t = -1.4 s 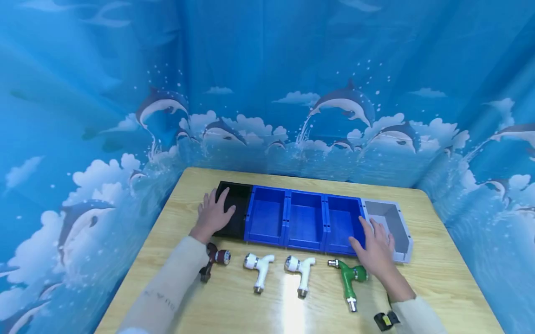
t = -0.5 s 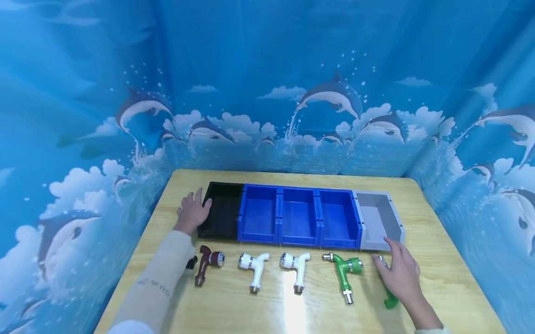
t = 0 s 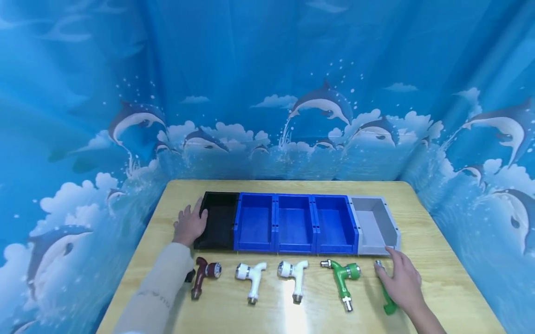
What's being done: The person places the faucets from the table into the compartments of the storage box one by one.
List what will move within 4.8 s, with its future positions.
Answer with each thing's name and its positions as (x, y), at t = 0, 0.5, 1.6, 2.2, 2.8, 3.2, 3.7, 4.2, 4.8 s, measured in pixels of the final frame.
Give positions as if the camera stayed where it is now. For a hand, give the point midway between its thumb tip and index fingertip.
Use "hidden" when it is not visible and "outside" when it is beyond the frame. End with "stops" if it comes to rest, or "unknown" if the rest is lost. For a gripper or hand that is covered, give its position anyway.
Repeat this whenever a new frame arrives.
green plastic faucet: (386, 291) (386, 291) (386, 291) (386, 291) (386, 291) (386, 291) (386, 291) (386, 291) (376, 285)
right hand: (382, 255) (385, 261) (377, 266) (372, 267) (369, 261) (367, 267) (365, 272) (371, 269) (379, 278)

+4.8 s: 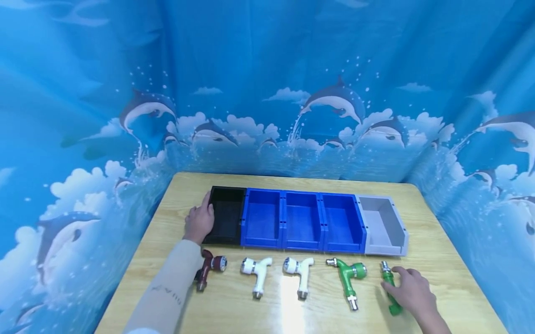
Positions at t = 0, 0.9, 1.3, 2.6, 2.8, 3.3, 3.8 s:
green plastic faucet: (390, 283) (391, 285) (391, 285) (391, 285) (391, 284) (392, 277) (392, 273)
right hand: (386, 277) (391, 293) (391, 293) (391, 296) (391, 294) (393, 285) (392, 281)

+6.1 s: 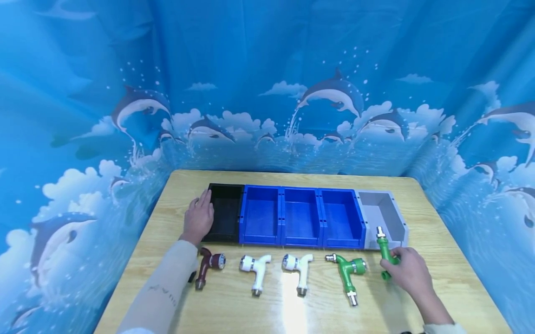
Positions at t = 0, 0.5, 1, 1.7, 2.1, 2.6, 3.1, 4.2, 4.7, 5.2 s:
green plastic faucet: (387, 254) (387, 252) (386, 250) (385, 245) (384, 243) (384, 241) (384, 239) (384, 233) (383, 230) (384, 227)
right hand: (387, 260) (387, 257) (386, 255) (386, 248) (385, 247) (385, 246) (385, 245) (384, 238) (383, 235) (384, 232)

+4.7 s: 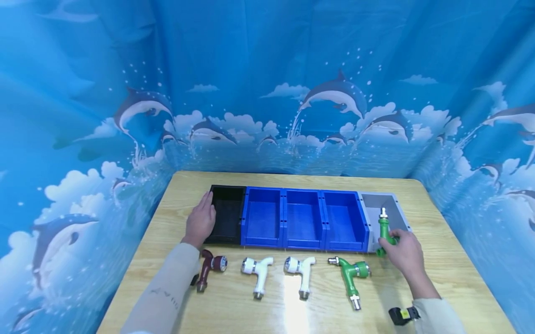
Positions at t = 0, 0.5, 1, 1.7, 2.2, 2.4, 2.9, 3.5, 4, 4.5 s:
right hand: (386, 238) (388, 235) (388, 232) (388, 231) (387, 231) (386, 230) (385, 229) stops

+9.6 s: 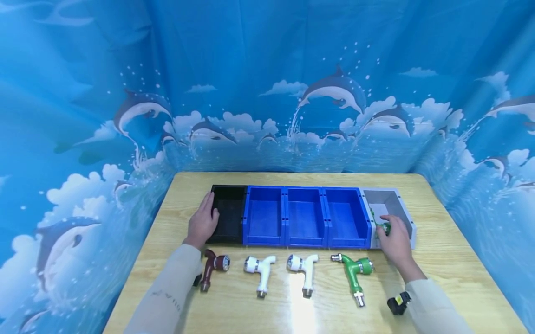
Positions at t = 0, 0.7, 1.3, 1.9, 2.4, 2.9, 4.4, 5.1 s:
right hand: (381, 221) (371, 223) (355, 237) (348, 258) (346, 266) (346, 268) (345, 280) (347, 282)

